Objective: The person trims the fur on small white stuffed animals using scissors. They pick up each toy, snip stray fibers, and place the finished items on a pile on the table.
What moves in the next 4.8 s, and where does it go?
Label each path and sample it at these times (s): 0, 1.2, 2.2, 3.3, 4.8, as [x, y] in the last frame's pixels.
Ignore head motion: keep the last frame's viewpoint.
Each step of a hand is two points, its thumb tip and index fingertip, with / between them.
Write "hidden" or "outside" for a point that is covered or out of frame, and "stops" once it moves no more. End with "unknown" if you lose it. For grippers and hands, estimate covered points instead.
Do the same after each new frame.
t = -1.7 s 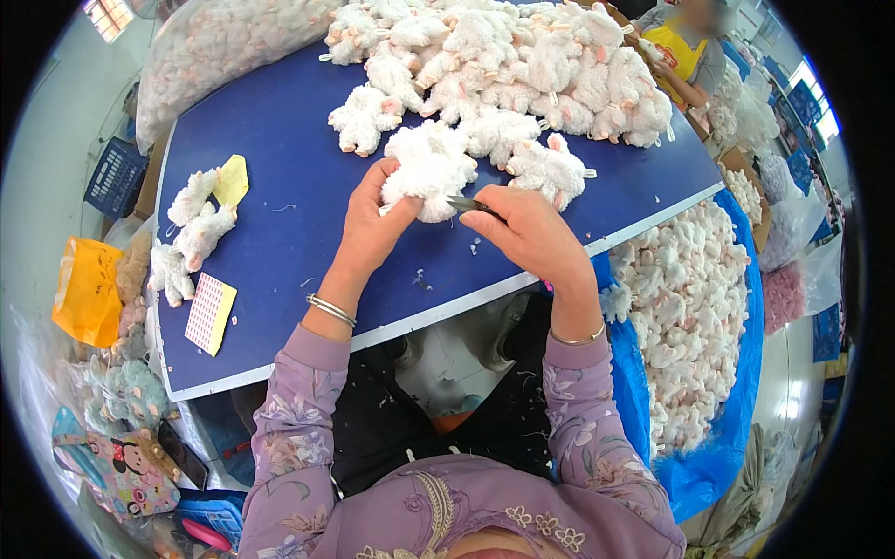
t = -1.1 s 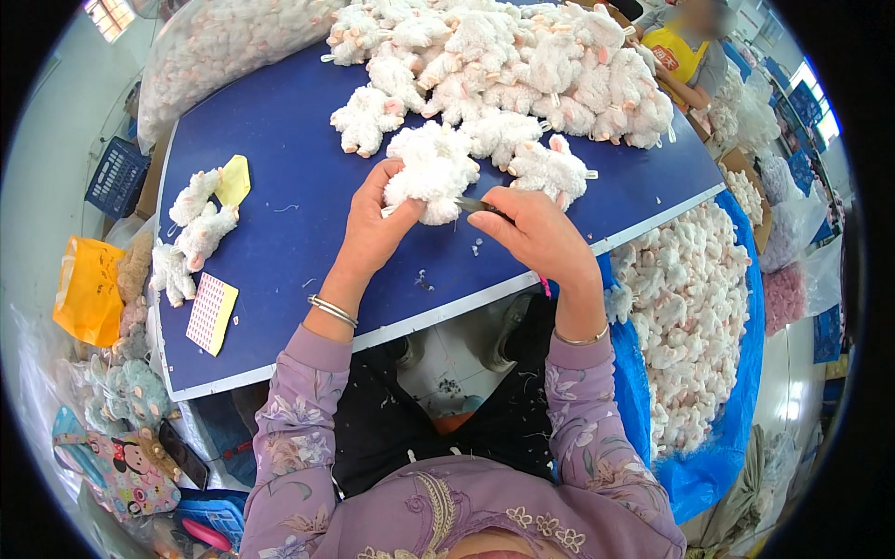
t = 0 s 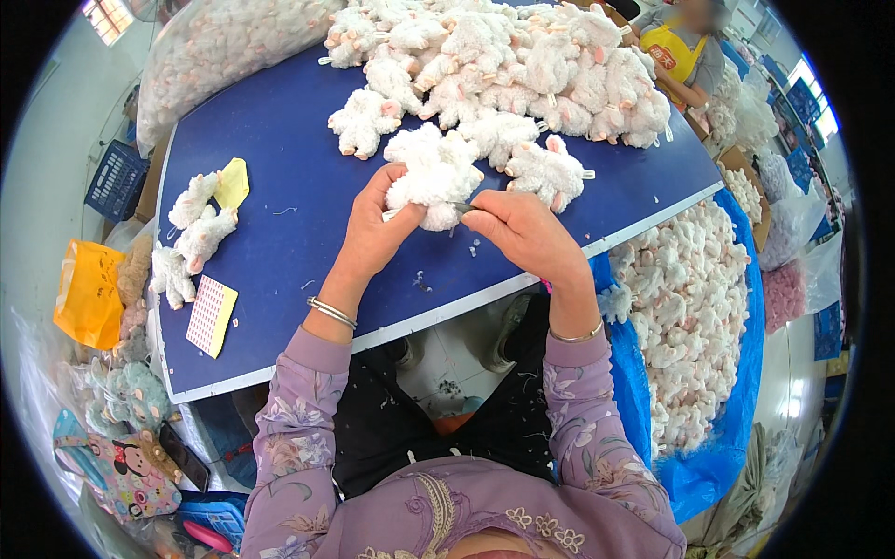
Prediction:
thread snips with pink ribbon: [467, 210] [452, 240] stops
white plush lamb: [545, 170] [545, 170] [472, 214] [456, 184] hidden
white plush lamb: [425, 141] [425, 141] [425, 141] [425, 141] [396, 163]
left hand: [422, 205]/[416, 175] [381, 172]/[424, 184] [454, 229]/[451, 191] [413, 176]/[429, 180] [402, 179]/[404, 157]
right hand: [468, 219]/[482, 221] [450, 232]/[452, 179] [494, 202]/[479, 164] [479, 166]/[472, 159] [460, 181]/[465, 191]

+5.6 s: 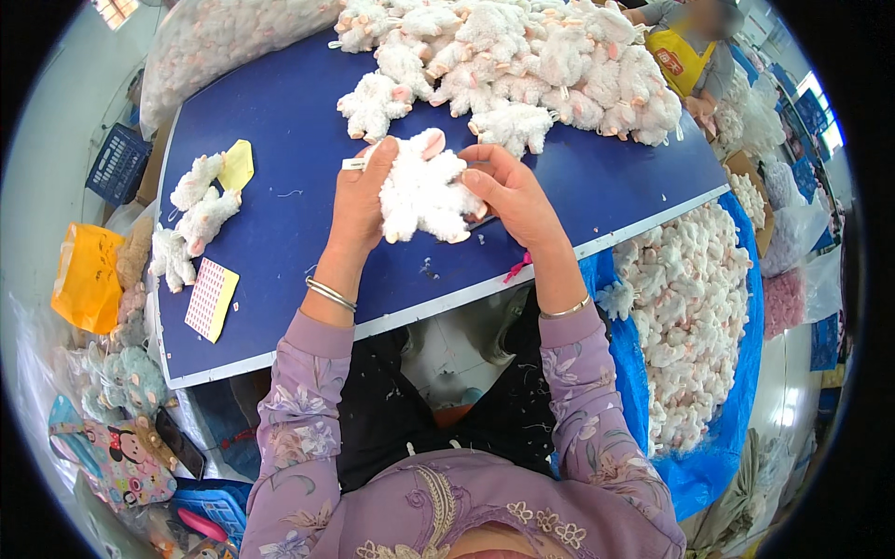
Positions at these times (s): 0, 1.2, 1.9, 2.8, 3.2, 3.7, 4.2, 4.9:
white plush lamb: [425, 189] [473, 188] [478, 213] [446, 195] [330, 178] [226, 230] stops
white plush lamb: [373, 105] [373, 105] [373, 105] [373, 105] [373, 105] [373, 105] [415, 120] [474, 155]
left hand: [392, 139]/[408, 144] [450, 201]/[447, 186] [473, 225]/[463, 205] [404, 148]/[418, 158] [285, 145]/[293, 146] [337, 114]/[310, 109] [398, 144]/[390, 145] [424, 158]/[435, 165]
right hand: [461, 176]/[460, 168] [483, 168]/[479, 150] [479, 165]/[475, 181] [484, 161]/[481, 182] [528, 147]/[519, 170] [531, 146]/[525, 169] [503, 164]/[506, 165] [519, 153]/[508, 165]

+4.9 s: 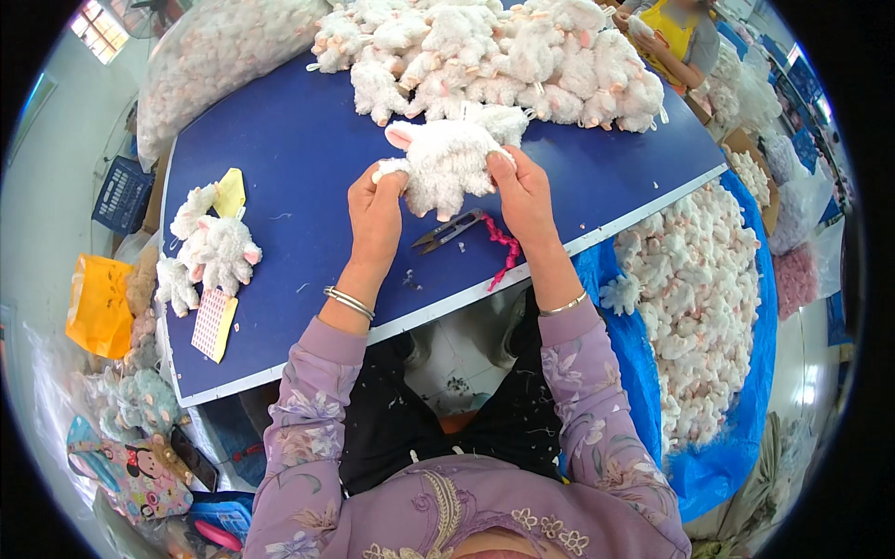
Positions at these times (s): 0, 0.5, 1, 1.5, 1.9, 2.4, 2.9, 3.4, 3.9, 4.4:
white plush lamb: [445, 164] [454, 157] [482, 189] [473, 172] [278, 149] stops
white plush lamb: [499, 123] [499, 123] [499, 123] [499, 123] [499, 123] [482, 114] [522, 105] [444, 187] [440, 174] [425, 165]
left hand: [397, 172]/[409, 177] [456, 188]/[448, 175] [476, 221]/[472, 231] [459, 207]/[458, 218] [323, 153]/[331, 148] [414, 166]/[423, 169] [422, 169]/[429, 168] [452, 198]/[449, 188] [430, 186]/[438, 177] [386, 160]/[407, 157]
right hand: [491, 157]/[484, 169] [499, 156]/[477, 150] [495, 154]/[482, 152] [523, 136]/[512, 144] [528, 140]/[523, 159] [483, 133]/[495, 101] [536, 114]/[537, 97] [464, 159]/[460, 157] [487, 129]/[460, 142] [461, 161]/[457, 159]

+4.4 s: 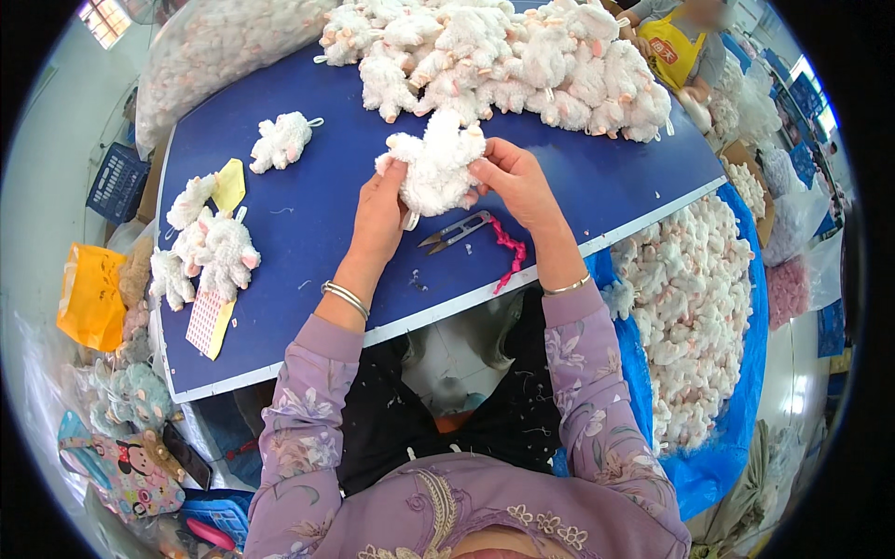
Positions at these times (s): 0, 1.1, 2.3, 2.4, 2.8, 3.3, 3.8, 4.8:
white plush lamb: [435, 165] [421, 174] [464, 164] [448, 151] [460, 180] [472, 186] [487, 186] [441, 154]
left hand: [395, 158]/[415, 155] [389, 154]/[395, 129] [425, 178]/[433, 172] [420, 168]/[423, 162] [442, 193]/[439, 187] [439, 208]/[445, 194] [453, 209]/[461, 195] [442, 185]/[445, 185]
right hand: [471, 163]/[466, 160] [445, 187]/[441, 170] [470, 174]/[459, 146] [475, 161]/[462, 140] [469, 162]/[465, 148] [478, 156]/[471, 149] [491, 133]/[481, 144] [516, 119]/[480, 127]

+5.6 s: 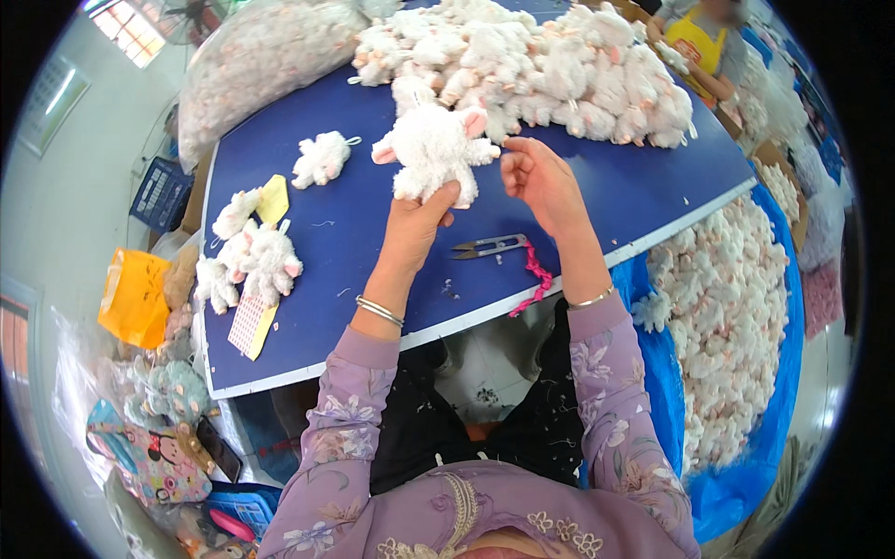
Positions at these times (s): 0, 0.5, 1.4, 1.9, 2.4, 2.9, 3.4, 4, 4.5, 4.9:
white plush lamb: [322, 158] [322, 158] [378, 158] [477, 199] [469, 199] [451, 163] [441, 167] [446, 178] [489, 155] hidden
left hand: [455, 184]/[454, 174] [463, 189]/[461, 180] [366, 183]/[347, 173] [423, 188]/[428, 192] [433, 190]/[432, 203] [431, 186]/[439, 181] [461, 206]/[469, 222] [444, 205]/[470, 239] [414, 175]/[477, 207] [426, 133]/[437, 138]
right hand: [531, 142]/[507, 146] [496, 172]/[484, 169] [475, 187]/[472, 180] [486, 170]/[479, 172] [487, 164]/[474, 166] [465, 187]/[457, 184] [465, 187]/[459, 197] [480, 170]/[470, 190] [545, 149]/[525, 149] [535, 159]/[528, 163]

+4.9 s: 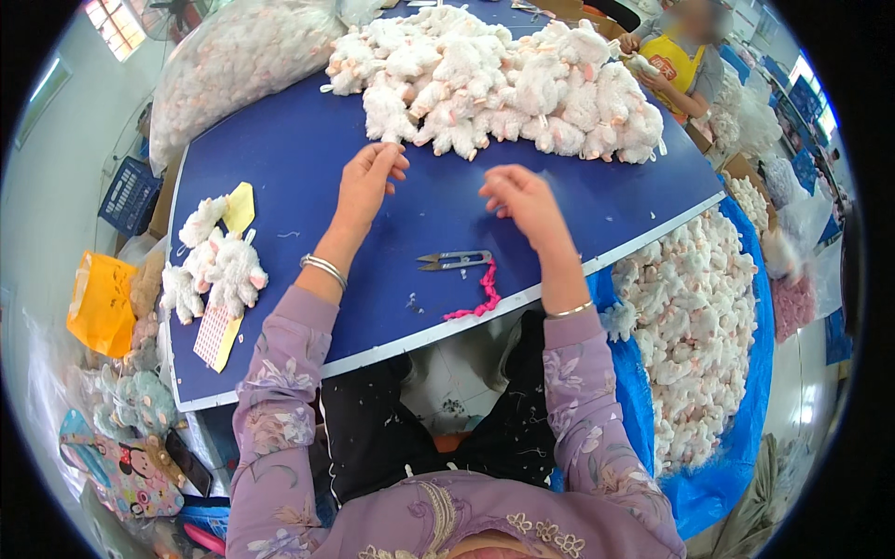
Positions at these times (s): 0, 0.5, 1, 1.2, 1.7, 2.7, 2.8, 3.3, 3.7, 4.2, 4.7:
thread snips with pink ribbon: [454, 260] [454, 260] [454, 260] [454, 260] [454, 260] [498, 215] [496, 217] hidden hidden hidden hidden
white plush lamb: [389, 113] [389, 113] [389, 113] [389, 113] [389, 113] [417, 276] [419, 278] [416, 216] [421, 224] [419, 206] [429, 198]
bunch of white plush lambs: [366, 63] [366, 63] [409, 87] [407, 96] [409, 151] [346, 176] stops
left hand: [390, 146]/[401, 151] [350, 25]/[344, 28] [397, 60]/[390, 63] [403, 79]/[390, 78] [404, 125]/[383, 127] [401, 264]/[403, 237] [409, 283]/[415, 250] [423, 237]/[410, 216] [403, 220]/[384, 211] [379, 195]/[383, 174] [450, 231]/[436, 188]
right hand: [498, 174]/[491, 177] [493, 207]/[493, 207] [494, 214]/[496, 210] [496, 206]/[500, 202] [506, 176]/[515, 175] [498, 234]/[515, 222] [499, 234]/[516, 221] [468, 212]/[457, 206] [455, 216]/[444, 195] [476, 188]/[464, 183] [450, 221]/[440, 214]

